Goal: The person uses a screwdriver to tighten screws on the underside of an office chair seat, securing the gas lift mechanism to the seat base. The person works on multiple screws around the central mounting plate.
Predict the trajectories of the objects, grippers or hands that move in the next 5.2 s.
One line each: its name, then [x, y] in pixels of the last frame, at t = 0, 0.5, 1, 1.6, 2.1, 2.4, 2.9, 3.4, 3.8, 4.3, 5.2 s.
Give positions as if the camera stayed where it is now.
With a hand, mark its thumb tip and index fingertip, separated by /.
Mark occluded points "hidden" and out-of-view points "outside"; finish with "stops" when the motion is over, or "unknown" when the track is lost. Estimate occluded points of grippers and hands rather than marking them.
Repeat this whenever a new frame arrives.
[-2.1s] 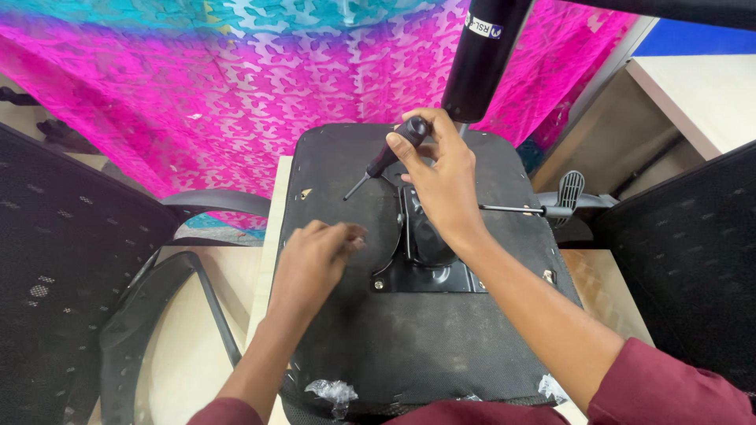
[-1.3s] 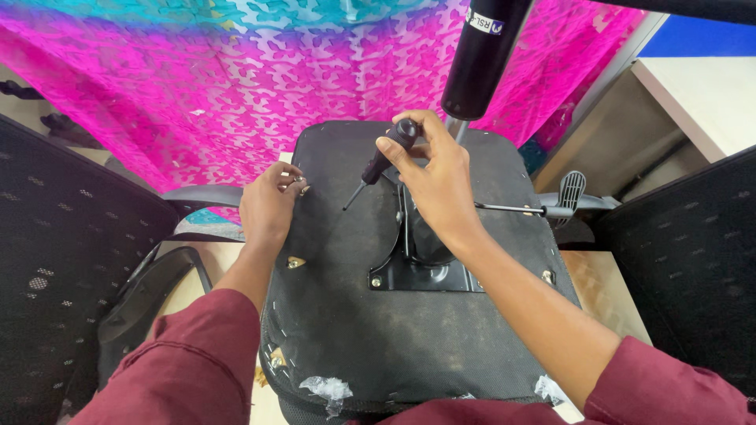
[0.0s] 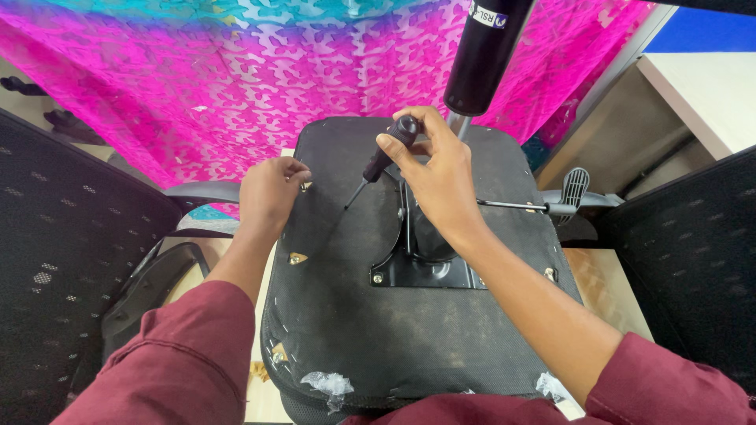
black-handled screwdriver: [380, 159] [382, 159] [383, 160] [384, 160] [383, 160] [383, 149] [275, 112] [270, 109] [272, 106] stops
left hand: [306, 173]/[304, 168] [312, 179]/[308, 174] [308, 181]/[303, 180] [311, 186]/[313, 168] [327, 183]/[331, 149] [395, 172]/[389, 126] [296, 106]/[250, 47] [293, 102]/[245, 44] [293, 100]/[252, 40] [279, 99]/[240, 33] [288, 87]/[249, 38]
right hand: [379, 140]/[395, 122] [381, 138]/[397, 122] [381, 140]/[397, 120] [382, 140]/[397, 122] [382, 142]/[400, 121] [388, 136]/[404, 119] [400, 119]/[392, 117] stops

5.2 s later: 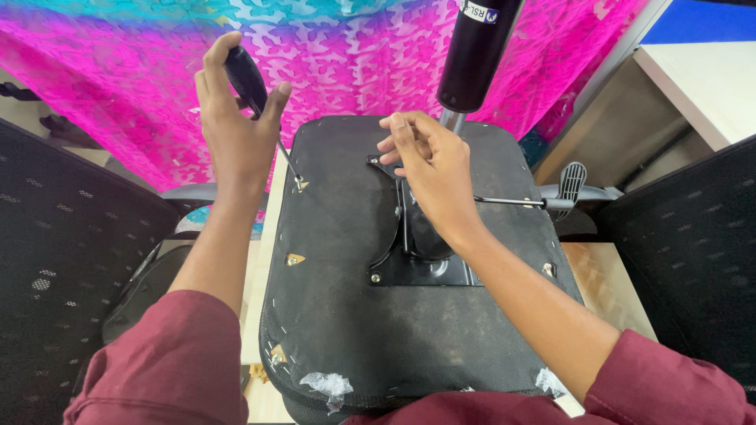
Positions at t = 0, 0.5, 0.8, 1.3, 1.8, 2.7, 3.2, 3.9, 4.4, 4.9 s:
black-handled screwdriver: [259, 105] [280, 110] [279, 107] [277, 94] [293, 108] [295, 126] [295, 127] [300, 127] stops
left hand: [276, 89]/[235, 40] [276, 51]/[270, 31] [267, 45]/[270, 37] [290, 56]/[283, 41] [317, 84]/[298, 45] [313, 131]/[281, 94] [313, 133]/[282, 105] [315, 133]/[288, 111] [322, 140]/[287, 105] [314, 137]/[290, 113]
right hand: [395, 119]/[383, 126] [409, 173]/[413, 196] [420, 178]/[412, 202] [424, 177]/[415, 200] [351, 114]/[342, 87] [285, 103]/[274, 77] [284, 105]/[277, 77] [283, 98]/[270, 63] [286, 108]/[279, 82] [293, 103]/[282, 71]

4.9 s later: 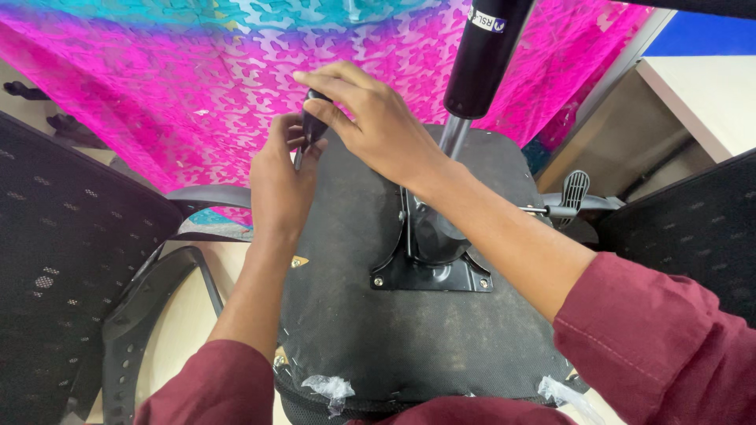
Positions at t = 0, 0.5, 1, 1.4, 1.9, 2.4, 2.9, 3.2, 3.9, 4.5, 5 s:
left hand: [323, 141]/[300, 117] [326, 149]/[293, 119] [320, 144]/[301, 126] [322, 142]/[305, 119] [330, 149]/[302, 125] [333, 146]/[304, 106] [332, 144]/[309, 114] [333, 140]/[302, 108] [330, 139]/[299, 97] [326, 140]/[302, 107] [330, 148]/[300, 118]
right hand: [305, 107]/[295, 76] [300, 126]/[297, 98] [303, 112]/[290, 74] [303, 117]/[286, 79] [307, 127]/[303, 96] [302, 119]/[291, 97] [309, 122]/[294, 82] [311, 110]/[298, 75] [307, 113]/[286, 76] [300, 119]/[281, 82] [315, 127]/[304, 94]

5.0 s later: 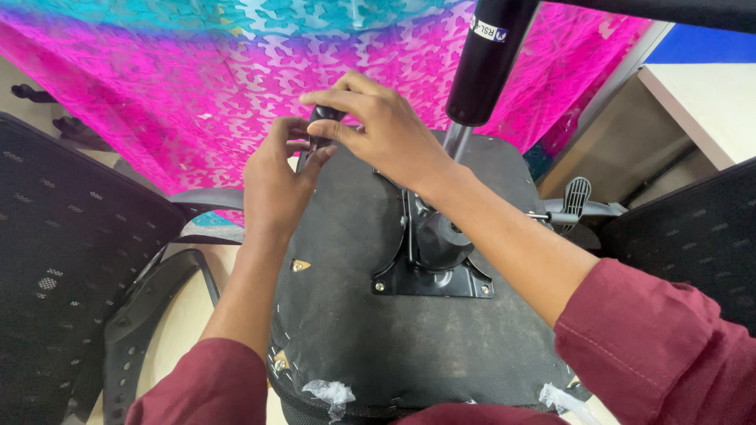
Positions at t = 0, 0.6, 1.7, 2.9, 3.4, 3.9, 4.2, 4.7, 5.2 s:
right hand: [318, 132]/[307, 100] [316, 134]/[310, 102] [316, 124]/[291, 82] [312, 134]/[298, 96] [314, 142]/[304, 112] [311, 127]/[293, 85] [312, 128]/[296, 83] [310, 144]/[302, 118] [317, 127]/[302, 79]

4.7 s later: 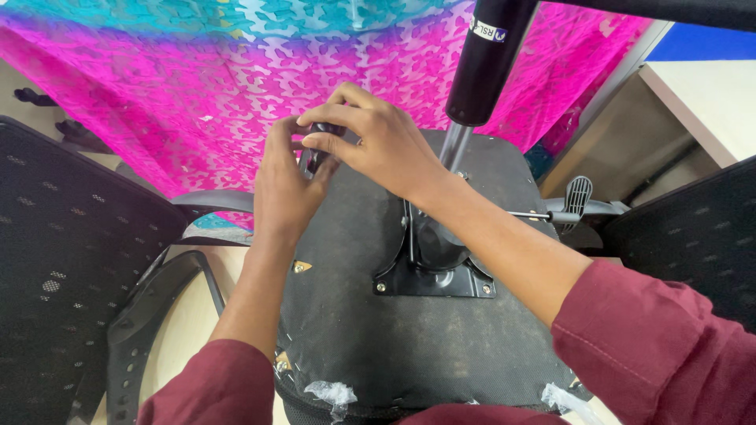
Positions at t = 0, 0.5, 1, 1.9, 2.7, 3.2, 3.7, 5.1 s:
left hand: [336, 159]/[300, 124] [332, 153]/[315, 121] [338, 161]/[311, 119] [340, 158]/[323, 119] [342, 162]/[314, 127] [335, 150]/[309, 111] [337, 160]/[302, 124] [331, 163]/[294, 123]
right hand: [311, 145]/[303, 119] [317, 129]/[302, 81] [322, 144]/[317, 117] [323, 137]/[311, 101] [326, 146]/[327, 118] [320, 130]/[306, 83] [318, 146]/[316, 121] [313, 157]/[300, 123]

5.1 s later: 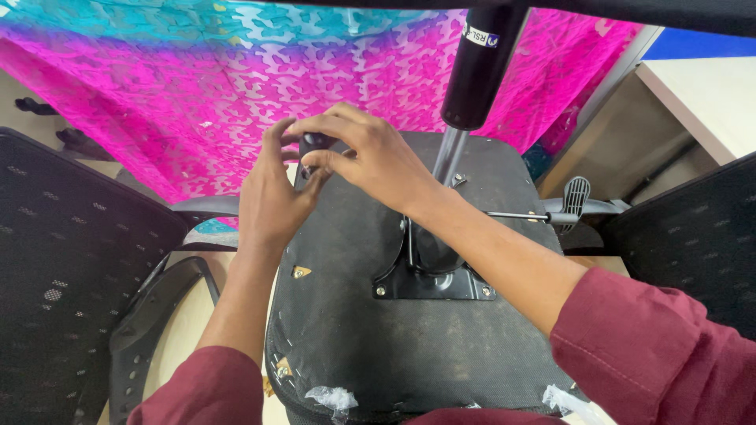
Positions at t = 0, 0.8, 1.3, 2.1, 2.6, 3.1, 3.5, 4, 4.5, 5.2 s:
left hand: [325, 168]/[288, 129] [326, 170]/[294, 142] [322, 167]/[293, 138] [319, 162]/[292, 133] [314, 182]/[299, 171] [315, 179]/[296, 169] [322, 157]/[294, 135] [316, 196]/[298, 180] [324, 218]/[297, 196] [324, 218]/[299, 198]
right hand: [307, 164]/[292, 129] [308, 149]/[301, 120] [309, 158]/[294, 117] [298, 147]/[281, 103] [296, 152]/[302, 120] [295, 149]/[286, 119] [292, 143]/[293, 108] [299, 150]/[299, 120] [289, 147]/[298, 118] [295, 142]/[304, 118]

